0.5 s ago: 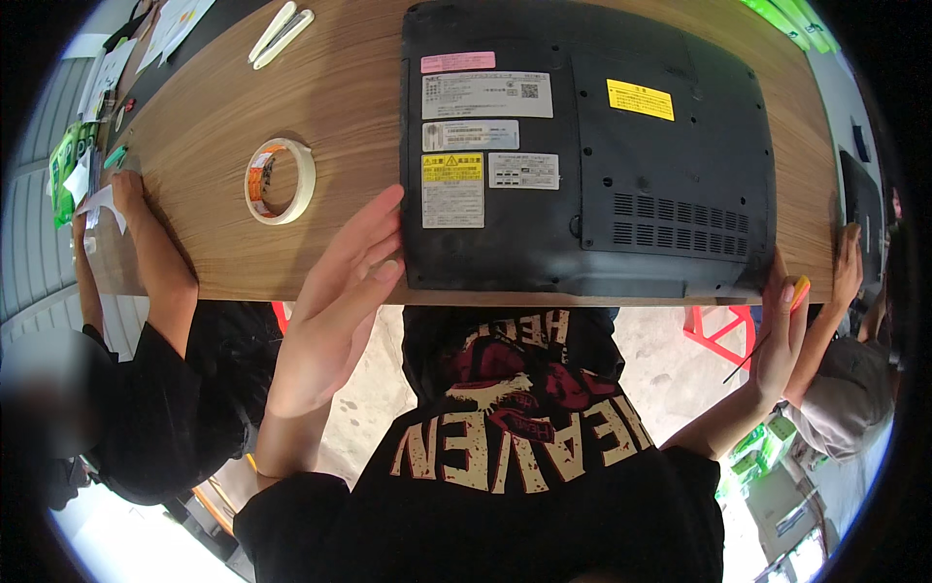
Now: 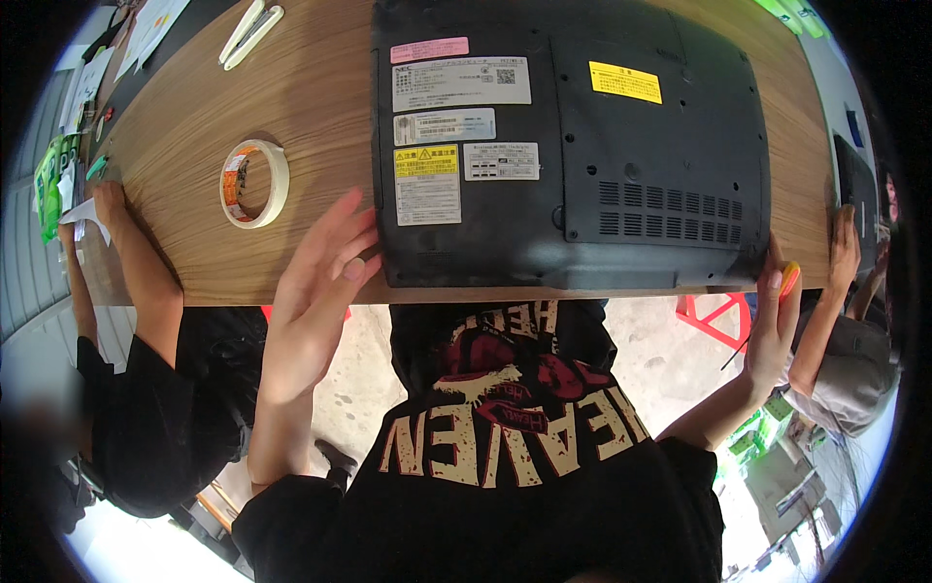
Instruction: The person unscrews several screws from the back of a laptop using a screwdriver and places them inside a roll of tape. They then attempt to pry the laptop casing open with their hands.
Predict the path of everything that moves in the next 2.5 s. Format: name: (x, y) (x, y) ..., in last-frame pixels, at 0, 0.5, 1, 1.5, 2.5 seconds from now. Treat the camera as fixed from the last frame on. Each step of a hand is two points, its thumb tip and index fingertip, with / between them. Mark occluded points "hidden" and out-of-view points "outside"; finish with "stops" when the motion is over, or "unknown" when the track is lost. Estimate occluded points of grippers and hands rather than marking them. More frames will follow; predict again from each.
black laptop: (575, 149) (564, 133) (567, 117) (552, 113) (480, 120)
orange-handled screwdriver: (776, 297) (747, 294) (514, 253) (501, 246) (468, 289)
left hand: (362, 265)/(354, 197) (427, 295)/(373, 191) (428, 272)/(387, 193) (437, 285)/(394, 207) (435, 270)/(399, 215)
right hand: (779, 272)/(776, 241) (736, 303)/(715, 286) (447, 269)/(402, 238) (465, 257)/(408, 210) (485, 285)/(391, 218)

